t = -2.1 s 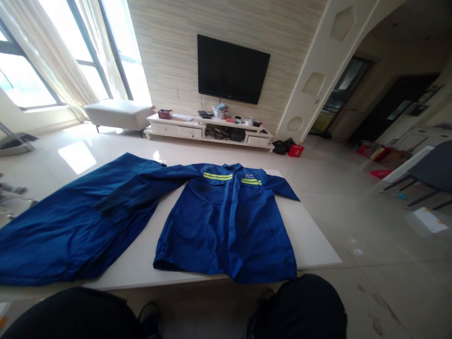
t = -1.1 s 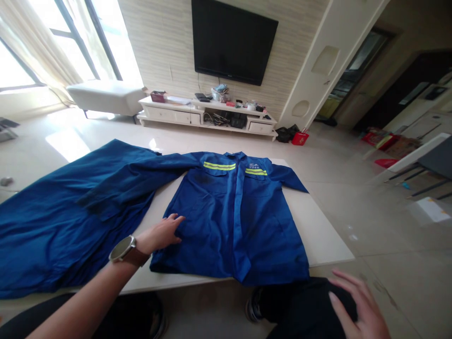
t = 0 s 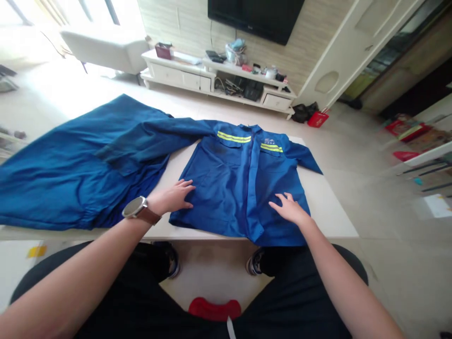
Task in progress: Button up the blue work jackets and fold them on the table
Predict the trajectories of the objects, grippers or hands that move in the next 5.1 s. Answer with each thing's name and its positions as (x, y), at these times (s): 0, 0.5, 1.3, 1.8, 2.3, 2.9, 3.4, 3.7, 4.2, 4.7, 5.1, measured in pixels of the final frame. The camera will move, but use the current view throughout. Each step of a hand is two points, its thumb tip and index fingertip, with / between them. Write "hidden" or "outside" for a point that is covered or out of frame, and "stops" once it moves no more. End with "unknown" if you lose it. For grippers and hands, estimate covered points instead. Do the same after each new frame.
left hand: (188, 208)/(195, 190) (181, 214)/(192, 187) (231, 241)/(230, 244) (243, 243)/(239, 244) (240, 241)/(238, 247) (240, 236)/(237, 244) (243, 237)/(239, 251) (245, 237)/(241, 254) (243, 235)/(238, 254) (268, 282)/(258, 296) (194, 209)/(198, 201)
right hand: (270, 202)/(274, 194) (283, 206)/(286, 194) (250, 236)/(238, 226) (249, 244)/(239, 240) (255, 212)/(249, 210) (253, 213)/(248, 212) (252, 213)/(247, 213) (252, 213)/(247, 213) (252, 214)/(246, 215) (254, 211)/(248, 212) (270, 205)/(265, 205)

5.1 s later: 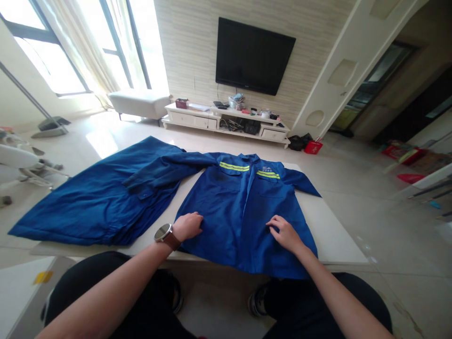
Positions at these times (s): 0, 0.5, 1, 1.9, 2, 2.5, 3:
blue work jacket with yellow reflective stripes: (244, 209) (243, 224) (238, 214) (245, 224) stops
left hand: (200, 230)/(203, 223) (206, 236)/(203, 234) (207, 221)/(208, 221) (212, 232)/(213, 235) (213, 232)/(214, 235) (213, 235)/(216, 237) (213, 237)/(217, 239)
right hand: (271, 226)/(266, 226) (268, 209)/(265, 207) unknown

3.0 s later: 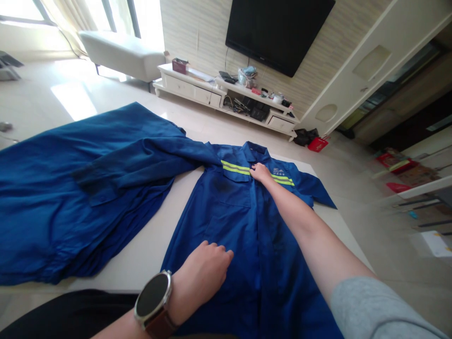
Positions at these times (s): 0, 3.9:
right hand: (250, 170)/(251, 168) (317, 234)/(321, 226)

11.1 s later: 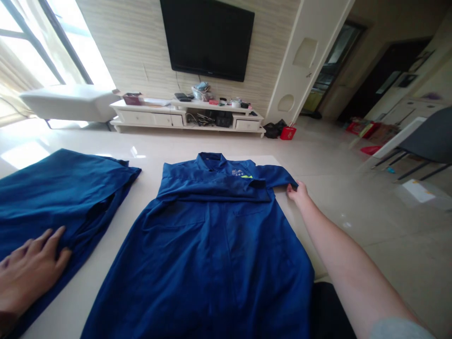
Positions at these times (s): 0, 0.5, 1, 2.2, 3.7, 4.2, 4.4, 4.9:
blue work jacket with yellow reflective stripes: (212, 240) (213, 243) (212, 247) (218, 250) outside (180, 214) (190, 239) (194, 230)
right hand: (295, 181)/(294, 181) (299, 178)/(295, 176) (254, 156)/(253, 150) (313, 297)/(312, 284) outside (279, 160)/(282, 157) (255, 210)/(260, 192) (267, 246)/(271, 244)

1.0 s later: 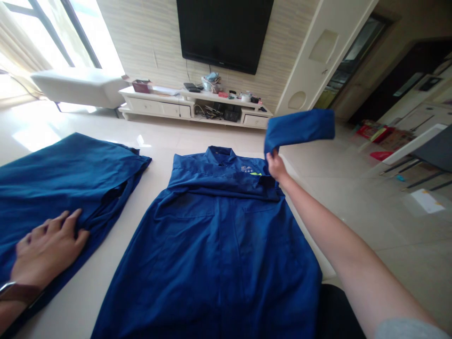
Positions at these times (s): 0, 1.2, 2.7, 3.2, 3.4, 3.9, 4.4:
blue work jacket with yellow reflective stripes: (219, 240) (226, 243) outside (197, 207) (204, 231) (204, 222) (207, 255)
left hand: (97, 236)/(86, 207) outside unknown
right hand: (268, 153)/(266, 147) (318, 296)/(317, 284) outside (300, 159)/(301, 156) (268, 208)/(273, 190) (275, 244)/(279, 242) (301, 273)/(300, 266)

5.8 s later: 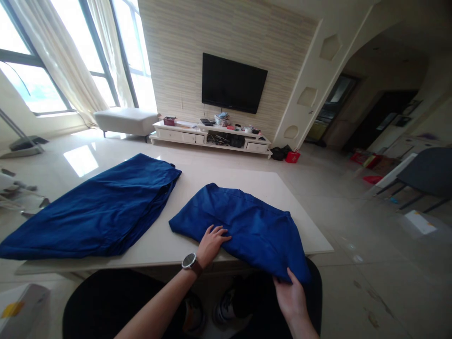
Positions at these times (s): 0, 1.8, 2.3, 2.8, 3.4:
blue work jacket with yellow reflective stripes: (244, 228) hidden hidden hidden (250, 198)
left hand: (221, 240)/(233, 237) (144, 250)/(149, 237) stops

